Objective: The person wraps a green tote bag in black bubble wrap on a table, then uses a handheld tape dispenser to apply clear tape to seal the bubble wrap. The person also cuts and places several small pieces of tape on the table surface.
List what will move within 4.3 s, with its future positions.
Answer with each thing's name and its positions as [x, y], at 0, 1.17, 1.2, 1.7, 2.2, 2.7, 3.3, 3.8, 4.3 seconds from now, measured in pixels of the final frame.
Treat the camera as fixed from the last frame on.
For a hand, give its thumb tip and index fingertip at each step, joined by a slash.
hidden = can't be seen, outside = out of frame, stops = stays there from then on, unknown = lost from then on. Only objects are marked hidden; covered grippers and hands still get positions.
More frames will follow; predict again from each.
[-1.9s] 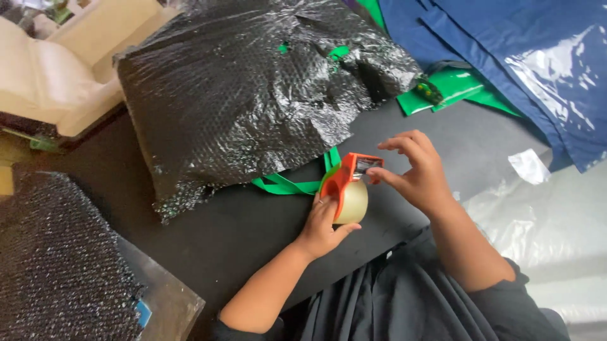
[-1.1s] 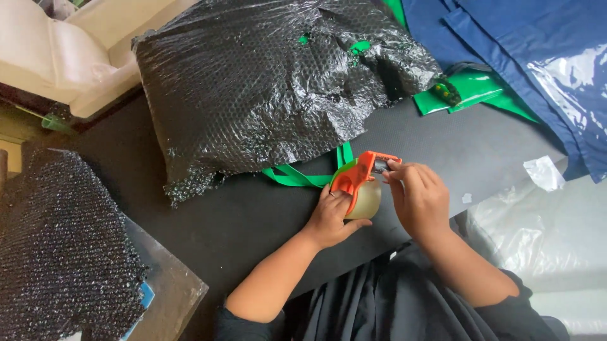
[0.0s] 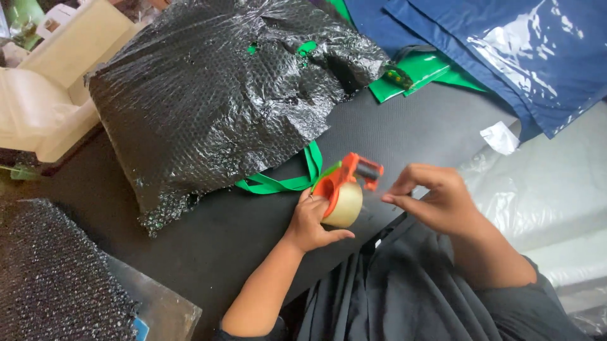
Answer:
small piece of clear tape: hidden [373, 163] [373, 164] [380, 160] [484, 149] [502, 149] [466, 152] stops
left hand: [355, 237]/[333, 211] [351, 230]/[333, 221] [350, 230]/[333, 222] [349, 232]/[340, 213] [346, 233]/[336, 213] [351, 231]/[330, 224] [348, 235]/[336, 215] [347, 234]/[337, 213] [343, 221]/[330, 190]
right hand: [384, 196]/[396, 199] [368, 156]/[381, 153] [368, 157]/[380, 153] [391, 151]/[402, 142] [490, 148]/[531, 122] [508, 150]/[529, 124] [477, 150]/[485, 119] [474, 150]/[494, 120] [431, 151]/[439, 137]

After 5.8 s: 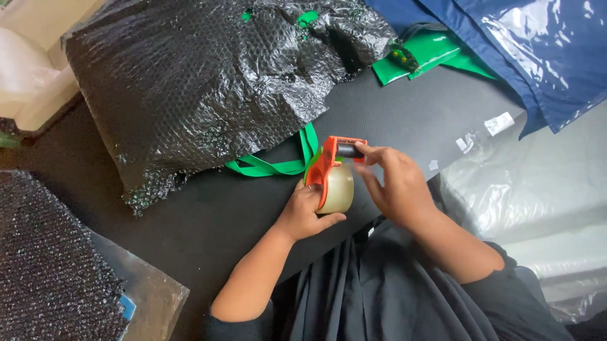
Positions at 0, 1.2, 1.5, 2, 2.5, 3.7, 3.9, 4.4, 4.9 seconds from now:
orange tape dispenser with clear tape roll: [334, 177] [337, 184] [342, 185] [345, 183] [345, 182] [344, 183] stops
small piece of clear tape: hidden hidden hidden hidden hidden [367, 144] [360, 143] [479, 129] [456, 164]
left hand: [352, 217]/[340, 189] [344, 220]/[338, 201] [344, 222]/[336, 207] [347, 219]/[330, 209] [349, 216]/[331, 208] [347, 215]/[330, 207] [348, 219]/[332, 210] [345, 217]/[336, 208] [344, 222]/[338, 205]
right hand: [360, 164]/[370, 165] [367, 129]/[386, 124] [362, 132]/[375, 128] [362, 142]/[374, 142] [362, 141]/[374, 140] [360, 141]/[373, 139] [362, 140]/[371, 137] [488, 123]/[502, 122] [464, 169]/[461, 135]

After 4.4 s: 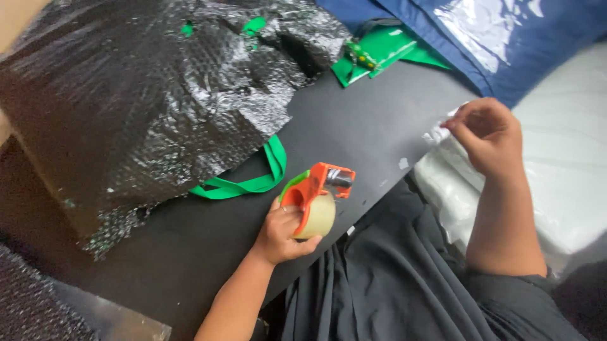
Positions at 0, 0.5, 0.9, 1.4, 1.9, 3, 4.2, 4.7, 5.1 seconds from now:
orange tape dispenser with clear tape roll: [315, 202] [315, 202] [315, 203] [316, 203] [293, 191] [294, 181] [309, 204] [309, 201] [309, 197]
small piece of clear tape: [440, 129] [422, 165] [412, 162] [409, 165] hidden [412, 157] stops
left hand: [319, 234]/[309, 226] [320, 238]/[312, 220] [320, 239]/[310, 223] [322, 240]/[311, 222] [314, 227]/[294, 190] [318, 218]/[296, 210] [325, 241]/[293, 233] [319, 240]/[296, 229] [318, 239]/[294, 225]
right hand: [448, 121]/[460, 119] [431, 168]/[424, 135] [423, 161]/[429, 133] [418, 162]/[430, 131] [391, 145]/[412, 123] [302, 159]/[305, 167] [368, 216]/[381, 212] [346, 151]/[361, 144] [333, 137]/[347, 133]

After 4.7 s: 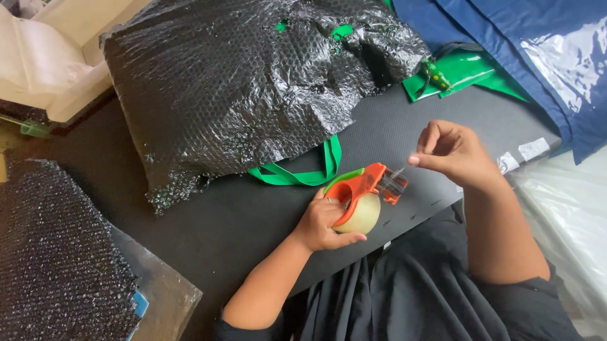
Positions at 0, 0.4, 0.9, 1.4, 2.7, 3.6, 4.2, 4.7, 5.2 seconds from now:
orange tape dispenser with clear tape roll: [361, 201] [361, 197] [360, 199] [360, 201] [361, 203] [352, 189] [356, 191] [359, 197] [369, 209]
small piece of clear tape: hidden hidden [382, 161] [464, 148] [450, 209] [451, 204] stops
left hand: [365, 239]/[343, 225] [363, 239]/[341, 221] [366, 234]/[342, 222] [365, 234]/[339, 225] [365, 236]/[346, 223] [365, 228]/[351, 200] [369, 230]/[352, 208] [363, 234]/[348, 214] [365, 245]/[349, 228]
right hand: [408, 161]/[425, 156] [396, 146]/[411, 145] [377, 160]/[389, 156] [469, 151]/[480, 148] [450, 204]/[469, 179] [383, 170]/[397, 147] [381, 176]/[387, 187] [387, 202]/[405, 205] [438, 218]/[456, 224]

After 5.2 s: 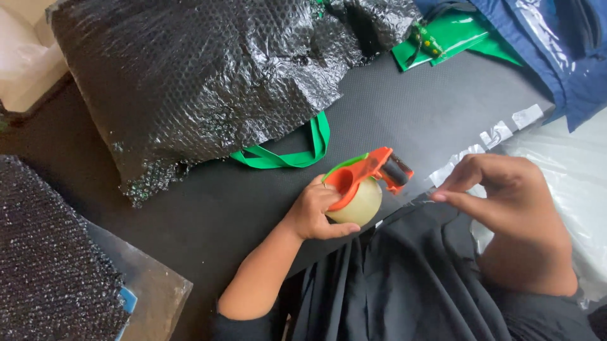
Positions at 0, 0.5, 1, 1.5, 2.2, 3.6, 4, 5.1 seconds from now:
orange tape dispenser with clear tape roll: [360, 189] [357, 184] [358, 185] [360, 186] [355, 188] [353, 186] [343, 166] [348, 171]
small piece of clear tape: hidden hidden hidden [391, 151] [482, 143] [416, 201] stops
left hand: [358, 227]/[341, 210] [352, 216]/[331, 206] [356, 221]/[329, 209] [355, 216]/[337, 209] [351, 216]/[327, 209] [346, 218]/[336, 208] [353, 203]/[342, 169] [356, 211]/[338, 196]
right hand: [435, 197]/[454, 203] [430, 155]/[451, 161] [414, 139]/[436, 140] [387, 155]/[401, 153] [487, 139]/[498, 136] [417, 191]/[441, 166] [387, 154]/[393, 128] [394, 170]/[406, 171]

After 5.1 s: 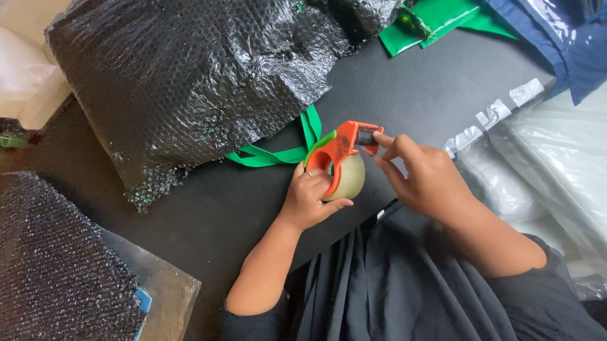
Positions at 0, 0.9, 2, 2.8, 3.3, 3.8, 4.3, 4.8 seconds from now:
orange tape dispenser with clear tape roll: [341, 164] [345, 178] [353, 175] [295, 166] [267, 153] [276, 150] [275, 151] [113, 227]
small piece of clear tape: hidden hidden [381, 133] [407, 123] [391, 204] [388, 212] [383, 205] [386, 211]
left hand: [351, 203]/[333, 189] [350, 213]/[330, 200] [356, 210]/[338, 202] [292, 206]/[291, 194] [271, 193]/[271, 182] [276, 191]/[278, 186] [278, 192]/[279, 185] [143, 242]/[137, 244]
right hand: [382, 159]/[392, 159] [413, 139]/[435, 134] [378, 137]/[390, 134] [414, 130]/[419, 124] [393, 198]/[385, 169] [388, 199]/[383, 176] [391, 196]/[399, 167] [404, 187]/[401, 166]

